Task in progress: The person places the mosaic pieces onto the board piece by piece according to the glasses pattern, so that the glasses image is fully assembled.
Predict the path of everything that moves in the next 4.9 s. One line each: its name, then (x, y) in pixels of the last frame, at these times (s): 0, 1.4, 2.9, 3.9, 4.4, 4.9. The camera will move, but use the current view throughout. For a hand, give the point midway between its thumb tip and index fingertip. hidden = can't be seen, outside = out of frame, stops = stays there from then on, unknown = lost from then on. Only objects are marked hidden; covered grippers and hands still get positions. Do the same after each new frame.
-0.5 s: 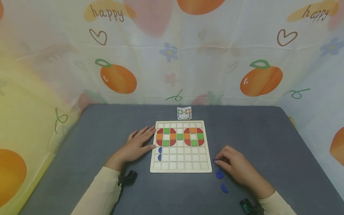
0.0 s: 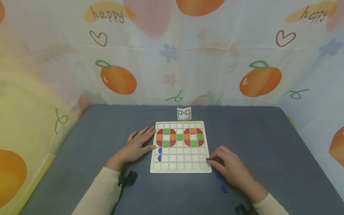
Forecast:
blue semicircle mosaic piece: (208, 159) (163, 164) stops
right hand: (205, 161) (161, 165) (161, 164) (200, 144) (217, 149) (211, 166)

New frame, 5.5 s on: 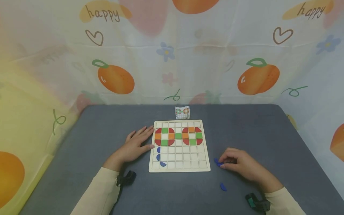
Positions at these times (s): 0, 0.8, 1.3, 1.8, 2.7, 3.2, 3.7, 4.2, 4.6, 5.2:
blue semicircle mosaic piece: (220, 164) (219, 161) (219, 160) (219, 159) (220, 156) (215, 153) (203, 147) (201, 149) stops
right hand: (216, 164) (215, 163) (214, 161) (215, 161) (215, 158) (210, 154) (198, 149) (200, 148) (199, 149) (202, 143)

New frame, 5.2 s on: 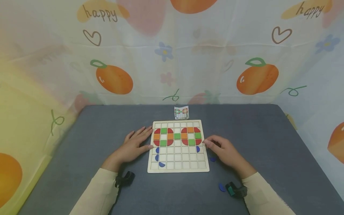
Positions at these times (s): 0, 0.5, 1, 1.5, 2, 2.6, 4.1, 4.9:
blue semicircle mosaic piece: (213, 159) (213, 159) (213, 159) (212, 158) (212, 158) (212, 157) (201, 156) (199, 157)
right hand: (201, 143) (205, 144) (207, 158) (209, 155) (208, 159) (207, 158) (200, 157) (199, 157)

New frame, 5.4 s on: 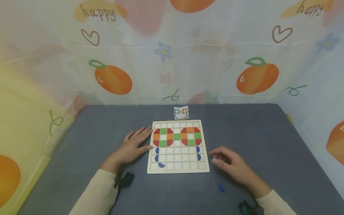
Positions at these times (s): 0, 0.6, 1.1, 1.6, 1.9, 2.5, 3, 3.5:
blue semicircle mosaic piece: (221, 188) (222, 188) (222, 182) (223, 177) (223, 177) (216, 173) (200, 169) (194, 164)
right hand: (207, 156) (216, 176) (216, 182) (218, 177) (218, 178) (212, 174) (197, 170) (190, 166)

